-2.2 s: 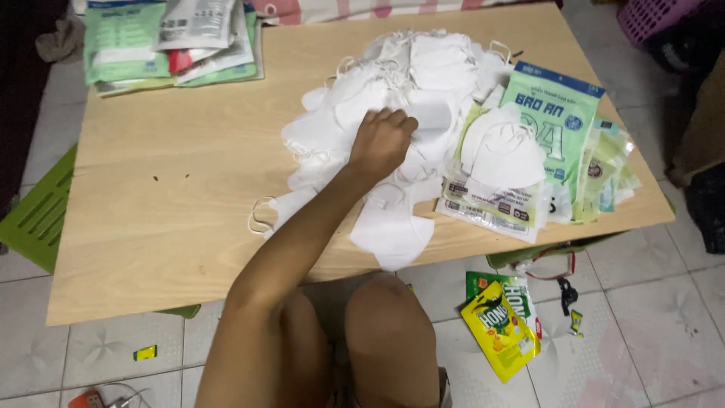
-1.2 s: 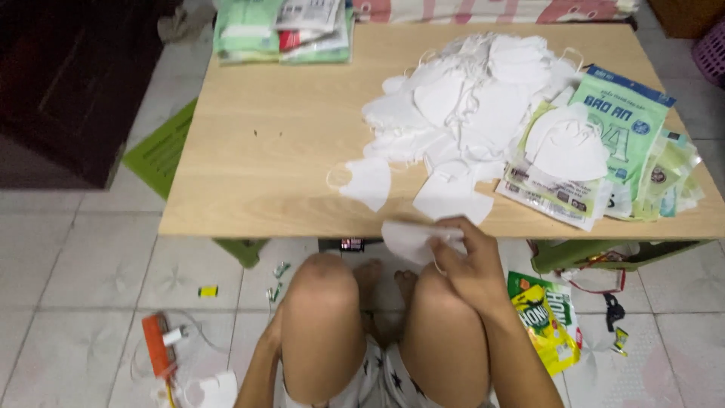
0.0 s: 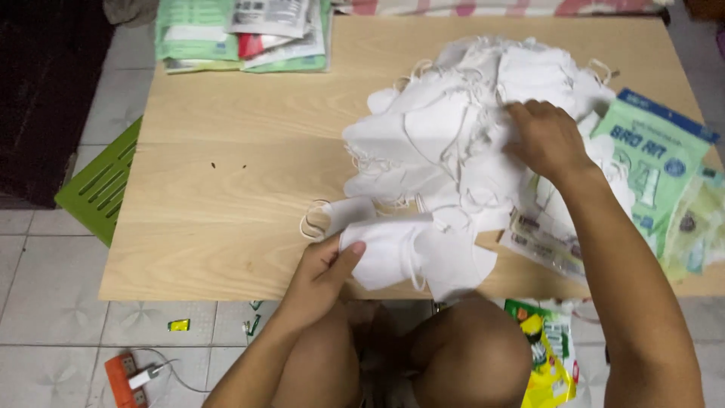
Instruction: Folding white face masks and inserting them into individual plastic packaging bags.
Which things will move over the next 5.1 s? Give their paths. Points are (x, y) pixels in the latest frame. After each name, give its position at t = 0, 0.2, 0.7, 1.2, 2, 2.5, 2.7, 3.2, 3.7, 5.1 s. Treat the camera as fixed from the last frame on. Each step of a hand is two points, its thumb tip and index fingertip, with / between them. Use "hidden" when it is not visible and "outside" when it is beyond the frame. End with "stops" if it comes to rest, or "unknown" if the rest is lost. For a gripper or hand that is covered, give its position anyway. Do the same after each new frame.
stack of folded white face masks: (383, 252) (371, 254) (376, 212) (370, 209) (382, 230) (378, 230) (380, 225) (396, 260) (365, 239) (373, 240)
white face mask: (498, 142) (512, 152) (517, 177) (404, 220) (395, 233) hidden hidden hidden hidden hidden
white face mask: hidden hidden hidden hidden hidden hidden (496, 151) (496, 151) (483, 147) (372, 235)
left hand: (353, 249)/(366, 259) (349, 250)/(365, 255) (359, 211)/(368, 199) (368, 207)/(384, 206) (379, 223)/(382, 245) (366, 217)/(367, 249) (367, 218)/(366, 249) (383, 248)/(377, 263) (359, 239)/(351, 256) (357, 233)/(364, 212)
right hand: (511, 152)/(509, 118) (530, 132)/(529, 122) (482, 209)/(513, 194) (393, 250)/(420, 276) (399, 258)/(403, 271) (399, 238)/(410, 249) (416, 228)/(435, 209) (408, 251)/(404, 241) (496, 146)/(507, 123) (381, 234)/(405, 238)

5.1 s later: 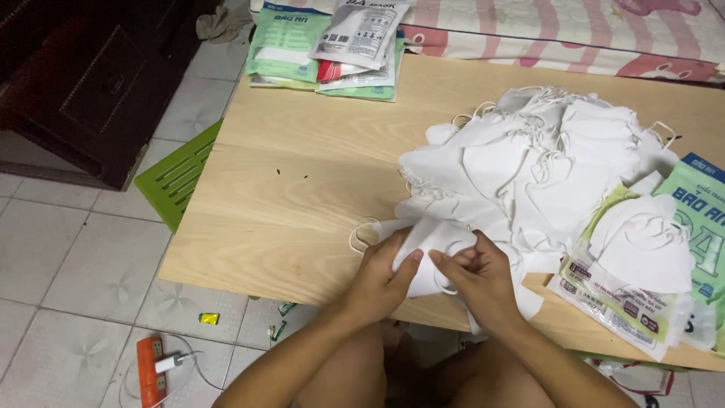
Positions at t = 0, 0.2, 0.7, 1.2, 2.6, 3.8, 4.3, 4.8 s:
stack of folded white face masks: (428, 258) (437, 252) (447, 297) (433, 298) (413, 324) (432, 203) (452, 223) (467, 233)
white face mask: hidden hidden (556, 197) (556, 197) (529, 215) (470, 253) (468, 239) (484, 238)
left hand: (418, 249)/(425, 230) (409, 264)/(425, 233) (427, 302)/(450, 276) (431, 285)/(436, 281) (393, 319)/(407, 305) (438, 211)/(445, 222) (453, 201)/(470, 215) (466, 218)/(465, 239)
right hand: (435, 254)/(458, 262) (459, 257)/(489, 238) (442, 300)/(448, 267) (447, 281)/(476, 294) (549, 225)/(554, 221) (483, 286)/(500, 299) (469, 247)/(483, 258) (479, 242)/(484, 243)

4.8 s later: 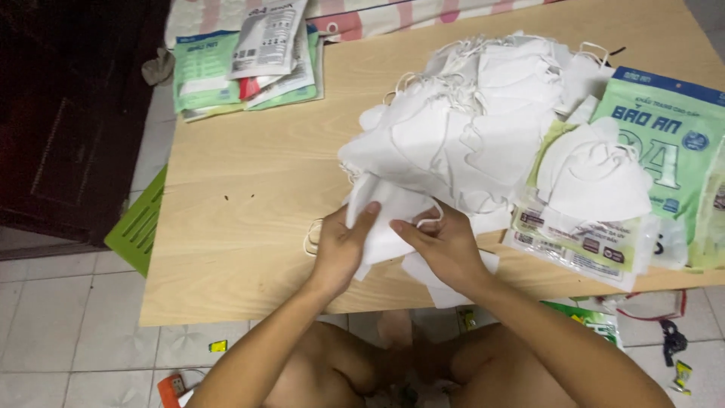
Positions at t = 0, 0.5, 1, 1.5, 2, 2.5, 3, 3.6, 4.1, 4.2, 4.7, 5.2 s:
stack of folded white face masks: (383, 215) (351, 201) (339, 200) (338, 203) (336, 203) (346, 211) (340, 205) (367, 233) (355, 228) (355, 228) (342, 220) (342, 213)
white face mask: (481, 153) (475, 155) (484, 118) (349, 215) (349, 215) (345, 220) hidden hidden hidden hidden hidden hidden
white face mask: hidden hidden hidden hidden hidden hidden hidden (466, 171) (475, 163) (476, 162) (466, 171) (330, 324)
left hand: (376, 202)/(381, 221) (329, 197)/(337, 219) (317, 196)/(314, 225) (324, 197)/(342, 203) (327, 198)/(344, 206) (332, 198)/(349, 207) (326, 206)/(334, 218) (363, 235)/(368, 237) (342, 225)/(352, 220) (341, 224)/(351, 220) (335, 216)/(317, 239) (329, 212)/(335, 218)
right hand: (395, 221)/(406, 220) (476, 170)/(486, 161) (498, 166)/(523, 152) (380, 239)/(393, 219) (373, 224)/(382, 220) (372, 227)/(382, 220) (371, 226)/(392, 200) (378, 220)/(384, 215) (497, 166)/(502, 146) (507, 164)/(508, 142) (498, 184)/(513, 127) (423, 271)/(409, 290)

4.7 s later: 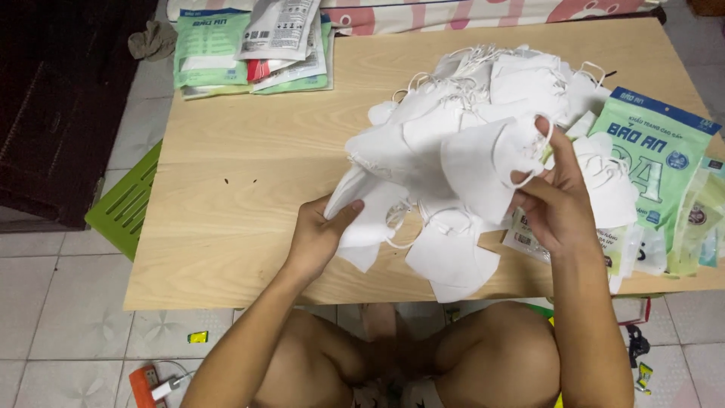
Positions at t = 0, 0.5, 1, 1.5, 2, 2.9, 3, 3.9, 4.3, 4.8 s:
stack of folded white face masks: (367, 206) (362, 201) (351, 201) (349, 204) (357, 205) (368, 200) (360, 197) (366, 200) (360, 198) (370, 201)
white face mask: (487, 168) (364, 303) (385, 314) (398, 321) (406, 325) (412, 210) (405, 206) (375, 201) hidden hidden
left hand: (360, 202)/(341, 223) (350, 199)/(355, 205) (332, 201)/(342, 202) (331, 203)/(343, 205) (344, 204)/(337, 221) (368, 196)/(379, 201) (362, 189)/(376, 199) (356, 194)/(364, 208) (346, 190)/(344, 214) (354, 194)/(360, 215)
right hand: (516, 182)/(533, 130) (452, 257)/(439, 274) (392, 339)/(399, 328) (413, 325)/(418, 323) (417, 350)/(415, 344) (417, 232)/(436, 257) (411, 229)/(432, 257) (394, 221)/(396, 234) (469, 162)/(485, 149) (487, 167)/(494, 164)

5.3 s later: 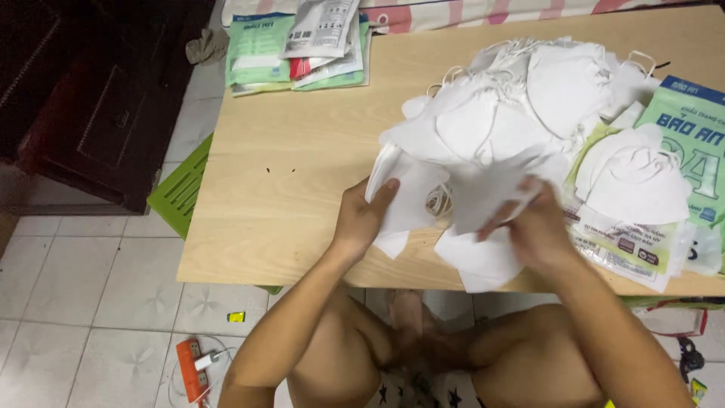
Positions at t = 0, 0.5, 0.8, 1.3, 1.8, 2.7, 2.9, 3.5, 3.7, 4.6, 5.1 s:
stack of folded white face masks: (408, 190) (374, 184) (385, 206) (426, 234) (410, 210) (386, 182) (389, 182) (389, 185) (397, 193) (396, 205) (379, 195)
white face mask: (493, 193) (398, 200) (394, 230) hidden hidden hidden hidden hidden hidden hidden hidden
white face mask: hidden hidden hidden hidden (513, 138) (496, 153) (385, 198) (395, 197) (397, 193) hidden hidden
white face mask: hidden hidden hidden hidden hidden hidden (501, 123) (501, 123) (501, 123) (501, 123) (497, 138)
left hand: (389, 181)/(397, 193) (365, 174)/(385, 185) (388, 205)/(383, 216) (420, 220)/(420, 237) (407, 216)/(415, 205) (381, 187)/(384, 185) (392, 197)/(398, 192) (381, 182)/(395, 195) (379, 182)/(399, 198) (389, 203)/(393, 204) (363, 199)/(370, 199)
right hand: (486, 214)/(495, 206) (404, 219)/(405, 210) (392, 236)/(395, 245) (433, 218)/(448, 179) (412, 205)/(422, 201) (535, 160)/(541, 162) (417, 189)/(407, 191) (419, 184)/(410, 183) (419, 180)/(416, 179) (411, 189)/(417, 177) (508, 147)/(510, 141)

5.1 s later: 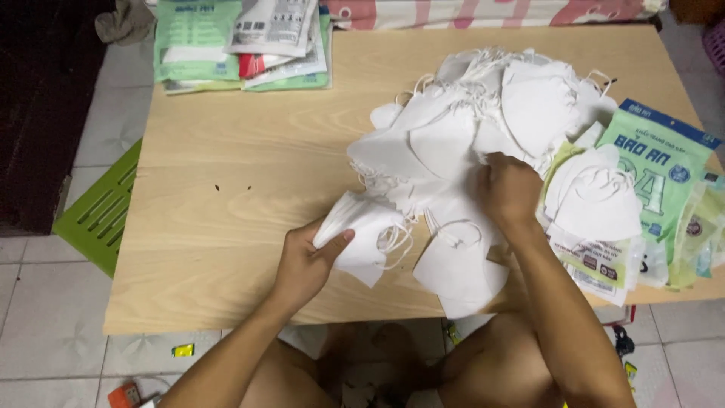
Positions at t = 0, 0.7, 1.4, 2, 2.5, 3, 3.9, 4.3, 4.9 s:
stack of folded white face masks: (362, 229) (358, 226) (383, 242) (355, 228) (355, 229) (357, 228) (350, 216) (371, 216) (370, 228)
white face mask: (481, 164) (368, 233) (390, 247) hidden hidden hidden hidden hidden hidden
white face mask: (442, 145) (442, 145) (442, 145) (443, 149) (465, 141) (514, 133) (376, 219) (376, 215) hidden
left hand: (346, 235)/(353, 234) (342, 213)/(360, 225) (380, 247)/(378, 247) (342, 228)/(349, 224) (339, 226)/(346, 223) (345, 224)/(348, 226) (333, 212)/(349, 199) (366, 228)/(367, 210) (371, 228)/(369, 214)
right hand: (487, 170)/(489, 164) (395, 220)/(407, 220) (389, 237)/(386, 232) (454, 168)/(466, 139) (471, 157)/(486, 161) (530, 146)/(528, 155) (376, 244)/(383, 260) (374, 242)/(386, 262) (383, 238)/(389, 187)

